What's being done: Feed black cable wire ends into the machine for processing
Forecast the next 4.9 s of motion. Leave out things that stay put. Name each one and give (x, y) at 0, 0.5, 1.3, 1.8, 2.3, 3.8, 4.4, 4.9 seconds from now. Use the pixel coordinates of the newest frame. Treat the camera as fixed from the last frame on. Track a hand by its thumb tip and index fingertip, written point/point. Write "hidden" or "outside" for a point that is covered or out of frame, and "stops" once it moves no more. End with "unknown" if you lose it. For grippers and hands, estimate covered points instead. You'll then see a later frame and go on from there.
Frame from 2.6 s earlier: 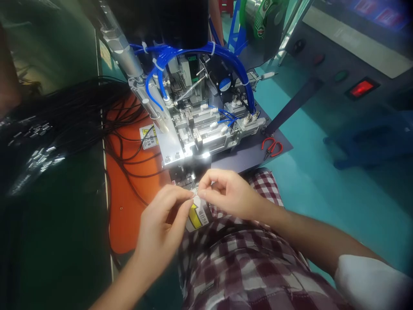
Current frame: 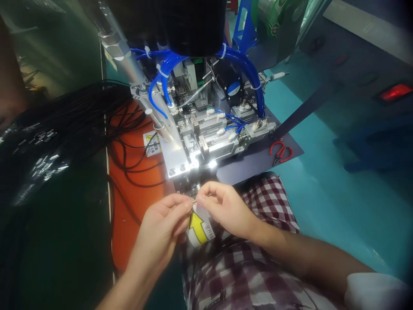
left hand: (197, 198)/(190, 212) (198, 201)/(191, 214) (201, 205)/(195, 216) (201, 206)/(196, 216) (203, 206)/(198, 216) (199, 208)/(194, 211) stops
right hand: (194, 200)/(201, 204) (195, 204)/(199, 207) (199, 201)/(194, 203) (202, 204)/(199, 206) (204, 205)/(202, 208) (201, 211)/(208, 213) (203, 206)/(206, 210) (199, 214)/(202, 218)

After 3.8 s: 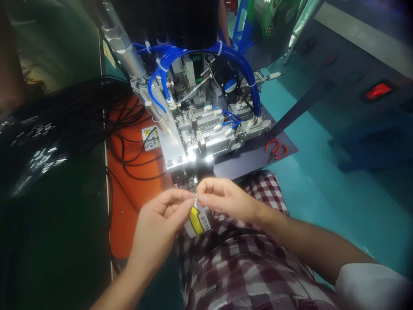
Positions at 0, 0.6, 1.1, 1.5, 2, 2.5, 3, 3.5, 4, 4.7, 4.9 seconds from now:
black cable with stripped wire ends: (195, 197) (196, 196) (194, 198) (196, 194) (196, 197) (196, 198) (196, 198) (195, 196) (193, 192) (193, 190) (193, 185)
left hand: (195, 198)/(190, 202) (193, 199)/(192, 204) (195, 197)/(193, 203) (194, 197)/(192, 207) (196, 199)/(193, 201) (195, 200)/(192, 203) (196, 198)/(193, 203) (194, 199)/(193, 203) (192, 192)/(190, 198) (195, 190)/(189, 193) (191, 188)/(185, 184)
right hand: (197, 200)/(204, 203) (199, 196)/(202, 201) (195, 204)/(198, 208) (204, 195)/(203, 195) (198, 197)/(201, 200) (201, 197)/(203, 203) (200, 198)/(201, 201) (198, 197)/(201, 199) (194, 194)/(198, 199) (195, 189)/(202, 194) (197, 181)/(204, 188)

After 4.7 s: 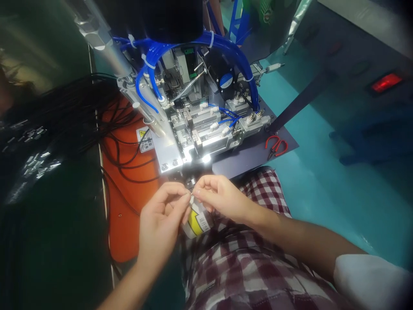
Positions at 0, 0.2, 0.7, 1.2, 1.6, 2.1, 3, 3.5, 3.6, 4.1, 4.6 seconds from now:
black cable with stripped wire ends: (190, 193) (190, 188) (193, 182) (194, 182) (193, 182) (192, 183) (192, 182) (193, 182) (193, 182) (191, 183) (189, 181)
left hand: (191, 193)/(186, 196) (188, 191)/(182, 187) (181, 193)/(190, 187) (180, 193)/(191, 186) (180, 191)/(189, 185) (178, 193)/(189, 186) (176, 194)/(190, 185) (176, 194)/(189, 185) (176, 194)/(189, 184) (176, 195)/(188, 185) (179, 192)/(188, 181)
right hand: (192, 192)/(199, 197) (195, 183)/(202, 190) (196, 180)/(201, 185) (196, 180)/(200, 185) (194, 182)/(199, 184) (194, 182)/(200, 185) (194, 178)/(201, 185) (195, 181)/(199, 185) (198, 178)/(199, 179) (199, 178)/(198, 182) (200, 180)/(191, 183)

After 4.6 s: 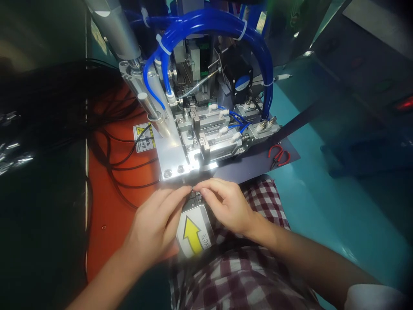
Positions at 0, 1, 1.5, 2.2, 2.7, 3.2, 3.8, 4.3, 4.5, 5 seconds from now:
right hand: (204, 189)/(193, 192) (197, 188)/(197, 193) (201, 186)/(202, 192) (204, 191)/(203, 192) (200, 188)/(197, 194) (201, 185)/(201, 191) stops

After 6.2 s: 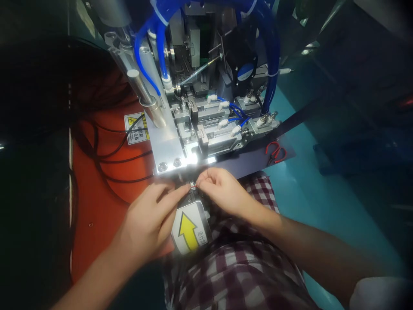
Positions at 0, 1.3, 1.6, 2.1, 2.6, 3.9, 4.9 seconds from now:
black cable with stripped wire ends: (192, 185) (184, 190) (184, 191) (186, 191) (188, 187) stops
left hand: (172, 201)/(188, 190) (177, 196)/(180, 193) (176, 196)/(179, 194) (177, 197)/(180, 196) (175, 200)/(185, 194) stops
right hand: (201, 185)/(201, 191) (196, 186)/(197, 188) (195, 183)/(199, 190) (196, 182)/(200, 191) (204, 177)/(201, 186) (203, 175)/(201, 189) (196, 180)/(200, 191)

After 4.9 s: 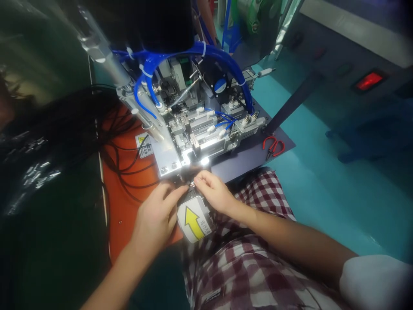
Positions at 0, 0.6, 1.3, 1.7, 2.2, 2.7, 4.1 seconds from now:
black cable with stripped wire ends: (190, 186) (188, 188) (159, 201) (152, 202) (150, 206) (145, 196) (107, 204)
left hand: (173, 198)/(186, 190) (174, 197)/(185, 189) (150, 204)/(150, 199) (133, 213)/(141, 208) (131, 220)/(142, 211) (131, 205)/(139, 194) (81, 222)/(89, 218)
right hand: (194, 180)/(199, 189) (197, 176)/(200, 188) (195, 178)/(201, 188) (195, 177)/(200, 188) (233, 198)/(235, 208) (234, 213)/(238, 221) (219, 231)/(234, 234)

